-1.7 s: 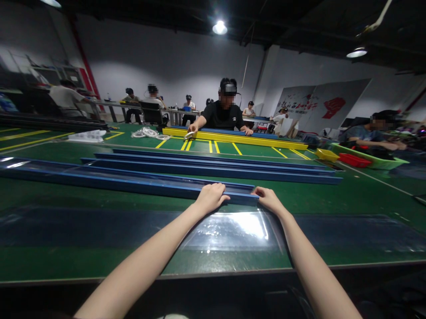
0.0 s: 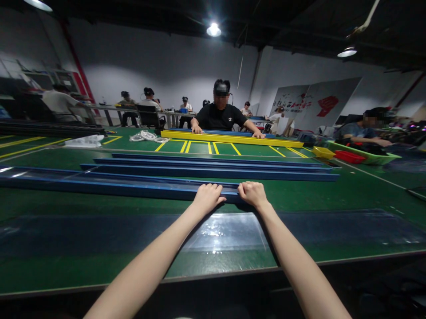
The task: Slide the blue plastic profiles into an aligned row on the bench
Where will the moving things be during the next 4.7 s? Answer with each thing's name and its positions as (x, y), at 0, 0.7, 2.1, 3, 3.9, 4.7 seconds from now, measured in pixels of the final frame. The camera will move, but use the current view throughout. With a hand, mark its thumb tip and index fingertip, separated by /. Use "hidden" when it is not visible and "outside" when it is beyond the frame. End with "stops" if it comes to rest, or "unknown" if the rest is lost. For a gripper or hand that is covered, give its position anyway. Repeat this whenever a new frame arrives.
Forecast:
long blue plastic channel profile: (120, 184) (130, 185) stops
right hand: (240, 185)/(243, 191) (256, 185)/(257, 193) (255, 185)/(256, 194) (253, 186)/(256, 194) (234, 185)/(236, 191) (276, 182)/(276, 185)

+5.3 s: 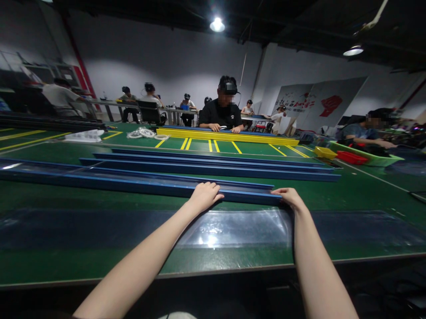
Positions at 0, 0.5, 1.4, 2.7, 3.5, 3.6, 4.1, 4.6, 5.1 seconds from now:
right hand: (271, 193)/(271, 195) (272, 193)/(271, 194) (271, 193)/(270, 194) (272, 193)/(271, 194) (270, 193)/(271, 195) (270, 193)/(270, 195) (270, 193)/(270, 194) (282, 176)/(280, 180) (225, 177)/(227, 183)

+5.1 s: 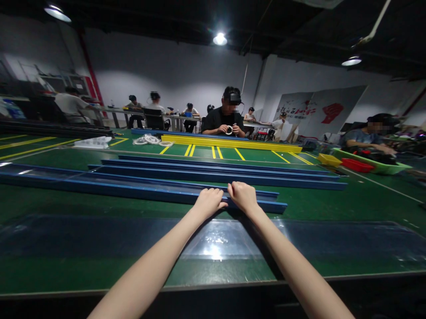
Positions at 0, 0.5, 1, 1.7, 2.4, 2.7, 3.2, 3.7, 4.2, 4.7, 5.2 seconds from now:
long blue plastic channel profile: (134, 187) (136, 189) (144, 189) (145, 190) (146, 190) (146, 190) (147, 190) (147, 190) (148, 191) (155, 190) (155, 191)
right hand: (230, 185)/(232, 191) (230, 187)/(233, 194) (249, 188)/(250, 196) (248, 188)/(251, 198) (245, 191)/(246, 201) (245, 191)/(246, 200) (244, 190)/(245, 200) (232, 202)/(234, 201) (235, 202)/(238, 203) (250, 202)/(252, 203) (243, 204)/(248, 203)

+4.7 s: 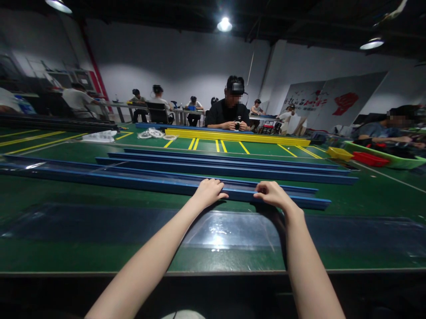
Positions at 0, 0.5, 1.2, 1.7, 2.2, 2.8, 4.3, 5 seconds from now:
right hand: (255, 195)/(257, 196) (247, 197)/(252, 196) (242, 196)/(247, 195) (249, 197)/(254, 197) (246, 197)/(248, 193) (245, 196)/(246, 192) (243, 197)/(245, 192) (239, 197)/(237, 189)

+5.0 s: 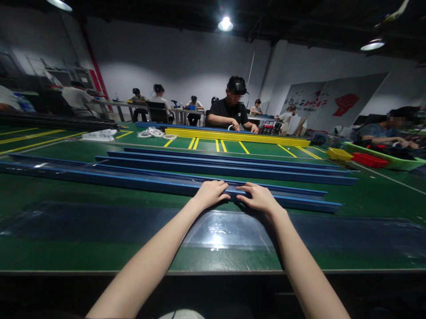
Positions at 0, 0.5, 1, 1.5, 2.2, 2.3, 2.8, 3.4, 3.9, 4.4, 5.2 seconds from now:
long blue plastic channel profile: (166, 183) (166, 183) (166, 182) (166, 183) (166, 183) (166, 183) (166, 183) (167, 184) (177, 185) (181, 186) (183, 186)
right hand: (238, 197)/(236, 189) (243, 196)/(246, 194) (244, 196)/(246, 195) (245, 196)/(245, 194) (233, 194)/(235, 194) (233, 194)/(235, 194) (239, 195)/(247, 194) (236, 194)/(242, 194) (253, 196)/(259, 197) (256, 196)/(261, 197) (252, 196)/(258, 197)

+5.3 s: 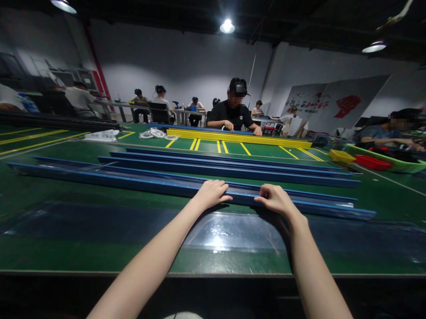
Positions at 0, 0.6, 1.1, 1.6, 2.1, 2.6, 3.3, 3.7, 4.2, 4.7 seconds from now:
long blue plastic channel profile: (185, 186) (185, 186) (184, 186) (184, 187) (185, 186) (184, 186) (186, 187) (185, 187) (196, 188) (202, 189)
right hand: (255, 198)/(263, 199) (252, 197)/(255, 199) (248, 198)/(247, 193) (245, 199)/(244, 193) (245, 197)/(250, 197) (246, 198)/(251, 197) (242, 198)/(244, 196) (240, 196)/(243, 196) (255, 197)/(259, 198) (259, 197)/(263, 199)

